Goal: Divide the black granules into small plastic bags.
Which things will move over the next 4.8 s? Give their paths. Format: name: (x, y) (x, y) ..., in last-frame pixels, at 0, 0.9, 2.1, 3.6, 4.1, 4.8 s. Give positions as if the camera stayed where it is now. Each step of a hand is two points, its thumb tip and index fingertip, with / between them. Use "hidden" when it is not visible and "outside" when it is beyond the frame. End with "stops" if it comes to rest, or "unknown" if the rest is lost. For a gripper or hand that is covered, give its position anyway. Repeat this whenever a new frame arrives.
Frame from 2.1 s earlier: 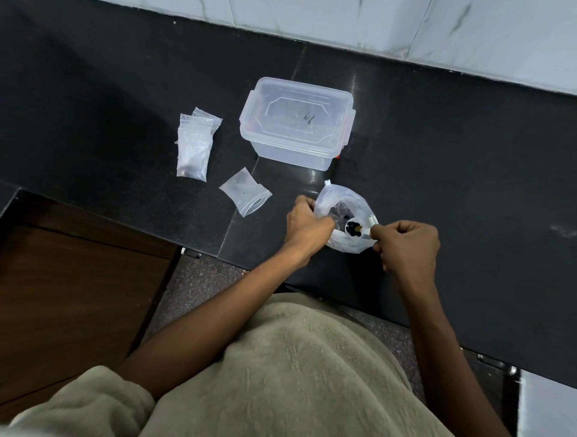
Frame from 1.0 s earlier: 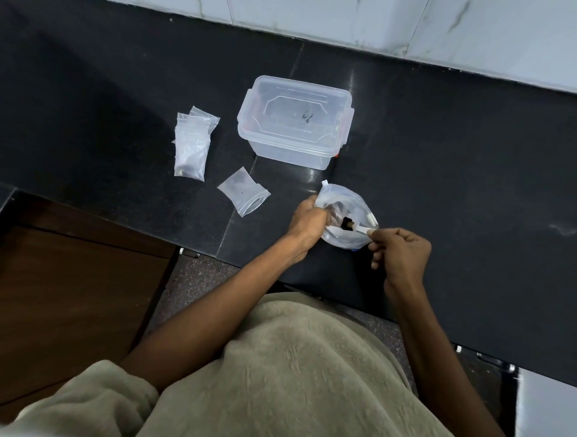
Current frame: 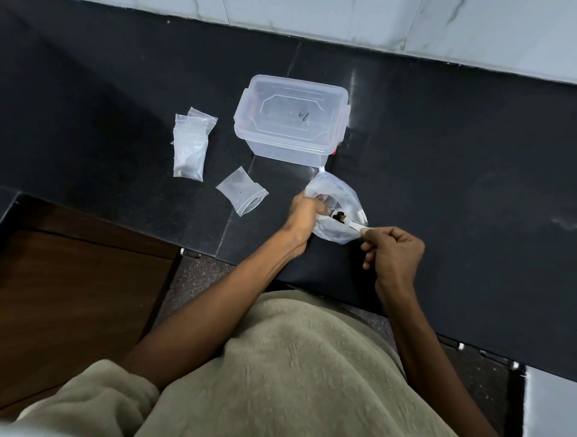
large clear bag with blue zipper: (336, 207) (344, 220) (297, 202) stops
white plastic measuring spoon: (352, 224) (351, 211) (258, 205) (263, 181) (253, 187) (259, 188)
left hand: (326, 210)/(337, 201) (329, 218)/(314, 184) (251, 218)/(260, 184) (253, 190)/(256, 171) (256, 188)/(258, 174) (255, 186)/(261, 171)
right hand: (365, 230)/(365, 236) (367, 220)/(367, 226) (276, 211)/(275, 219) (281, 199)/(283, 197) (275, 205)/(276, 202) (272, 198)/(272, 198)

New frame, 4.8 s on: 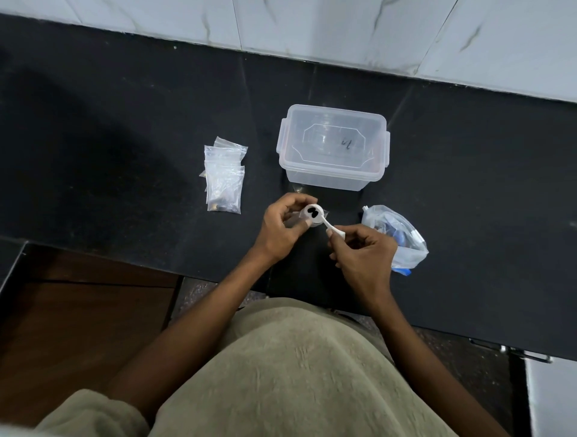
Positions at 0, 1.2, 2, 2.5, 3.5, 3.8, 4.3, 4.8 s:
white plastic measuring spoon: (324, 222) (324, 221) (342, 209) (422, 198) (409, 208) stops
small clear zip bag: (305, 217) (309, 218) (311, 218) (316, 218) (319, 229) (322, 230) (325, 234) (318, 243)
left hand: (308, 218)/(311, 201) (311, 217)/(315, 202) (303, 218)/(315, 205) (301, 210)/(321, 201) (317, 222)/(315, 206) (312, 229)/(310, 224) (315, 229)/(313, 227) (321, 237)/(317, 233)
right hand: (333, 229)/(333, 230) (339, 233)/(336, 228) (357, 223)/(355, 222) (426, 219)/(419, 217) (340, 225)/(334, 220) (343, 221)/(343, 222) (342, 228)/(344, 230) (327, 236)/(331, 237)

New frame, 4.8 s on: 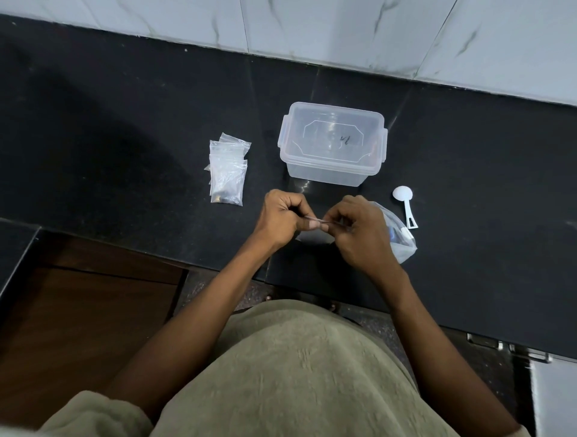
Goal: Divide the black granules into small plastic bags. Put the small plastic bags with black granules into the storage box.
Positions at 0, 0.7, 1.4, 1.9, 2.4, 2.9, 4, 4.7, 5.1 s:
large clear bag with blue zipper: (399, 234) (399, 234) (399, 234) (399, 234) (405, 238) (356, 236) (332, 228) (348, 225) (347, 216)
small clear zip bag: (315, 232) (270, 211) (228, 186) (233, 198) stops
left hand: (318, 227)/(313, 221) (272, 209)/(267, 202) (232, 215)/(233, 204) (309, 224)/(312, 216) (382, 220)/(371, 222) (350, 223)/(348, 217) (301, 219)/(295, 216) (320, 221)/(316, 222) (321, 226)/(302, 204)
right hand: (324, 226)/(326, 226) (283, 205)/(285, 206) (243, 187)/(240, 167) (345, 220)/(340, 204) (413, 242)/(427, 230) (378, 238)/(371, 222) (343, 243)/(353, 237) (377, 237)/(390, 219) (376, 242)/(379, 212)

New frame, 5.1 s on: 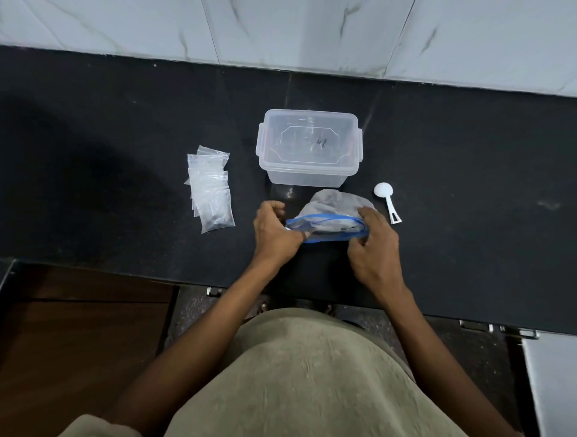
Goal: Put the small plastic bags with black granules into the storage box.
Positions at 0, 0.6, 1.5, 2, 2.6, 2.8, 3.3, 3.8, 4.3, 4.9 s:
large clear bag with blue zipper: (331, 217) (322, 223) (315, 249) (323, 254) (318, 240) (314, 234) (317, 233) (312, 225) (315, 224) (323, 220)
left hand: (307, 230)/(285, 210) (328, 238)/(326, 208) (301, 193)/(292, 202) (320, 219)/(299, 232) (280, 205)/(282, 216) (275, 201)/(278, 204) (295, 218)/(297, 227) (278, 203)/(293, 213) (284, 263)/(290, 241) (281, 241)/(291, 230)
right hand: (361, 240)/(362, 211) (350, 226)/(349, 217) (343, 222)/(336, 221) (347, 220)/(344, 215) (352, 222)/(351, 222) (347, 224)/(352, 215) (357, 227)/(359, 227) (342, 232)/(351, 234) (356, 237)/(372, 228) (337, 241)/(340, 229)

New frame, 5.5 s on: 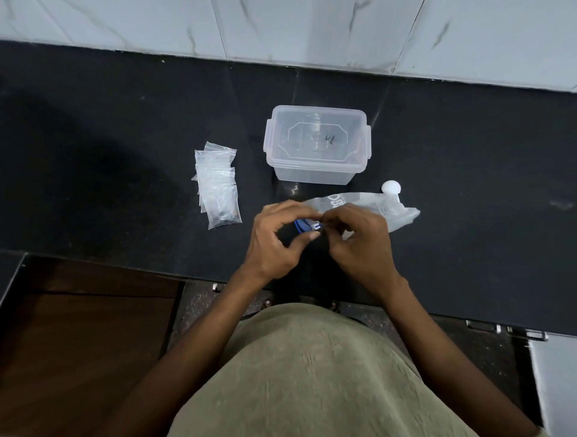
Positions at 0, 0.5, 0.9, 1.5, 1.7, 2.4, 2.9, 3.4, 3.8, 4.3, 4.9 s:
large clear bag with blue zipper: (361, 208) (357, 223) (333, 220) (349, 221) (343, 235) (323, 241) (333, 226) (322, 228) (327, 227) (330, 248) (329, 234)
left hand: (313, 228)/(316, 214) (308, 212)/(316, 208) (285, 202)/(292, 201) (284, 189)/(295, 187) (298, 209)/(296, 194) (296, 215)/(290, 207) (290, 222)/(287, 225) (300, 278)/(301, 258) (289, 279)/(300, 254) (279, 286)/(289, 278) (300, 238)/(300, 232)
right hand: (330, 225)/(325, 221) (336, 216)/(331, 217) (364, 192)/(360, 201) (311, 239)/(308, 242) (296, 263)/(291, 264) (357, 225)/(355, 224) (381, 221)/(380, 217) (374, 227)/(379, 225) (374, 235)/(379, 227) (355, 212)/(364, 206) (354, 222)/(364, 212)

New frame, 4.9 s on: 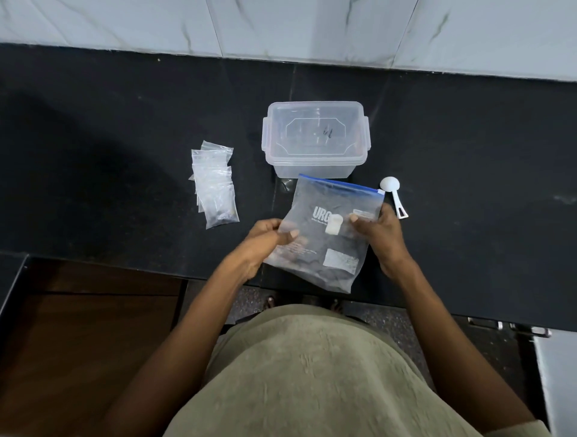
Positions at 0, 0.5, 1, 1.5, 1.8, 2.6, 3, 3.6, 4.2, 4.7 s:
large clear bag with blue zipper: (326, 232) (342, 234) (358, 233) (419, 203) (440, 176) (435, 171) (441, 171) stops
white plastic measuring spoon: (394, 194) (394, 194) (394, 194) (394, 194) (394, 194) (394, 194) (394, 194) (411, 209) (459, 174) (450, 181)
left hand: (297, 236)/(297, 231) (299, 249)/(312, 216) (319, 214)/(326, 198) (376, 184)/(374, 175) (403, 187)/(413, 151) (414, 185)/(413, 157) (414, 180)/(411, 155) (409, 177)/(409, 156) (414, 185)/(416, 160) (413, 184)/(420, 157)
right hand: (351, 220)/(362, 209) (364, 237)/(371, 224) (391, 220)/(388, 222) (451, 183)/(446, 187) (470, 159)/(466, 155) (427, 180)/(442, 159) (434, 184)/(453, 168) (409, 222)/(417, 227) (453, 195)/(456, 202) (441, 196)/(455, 190)

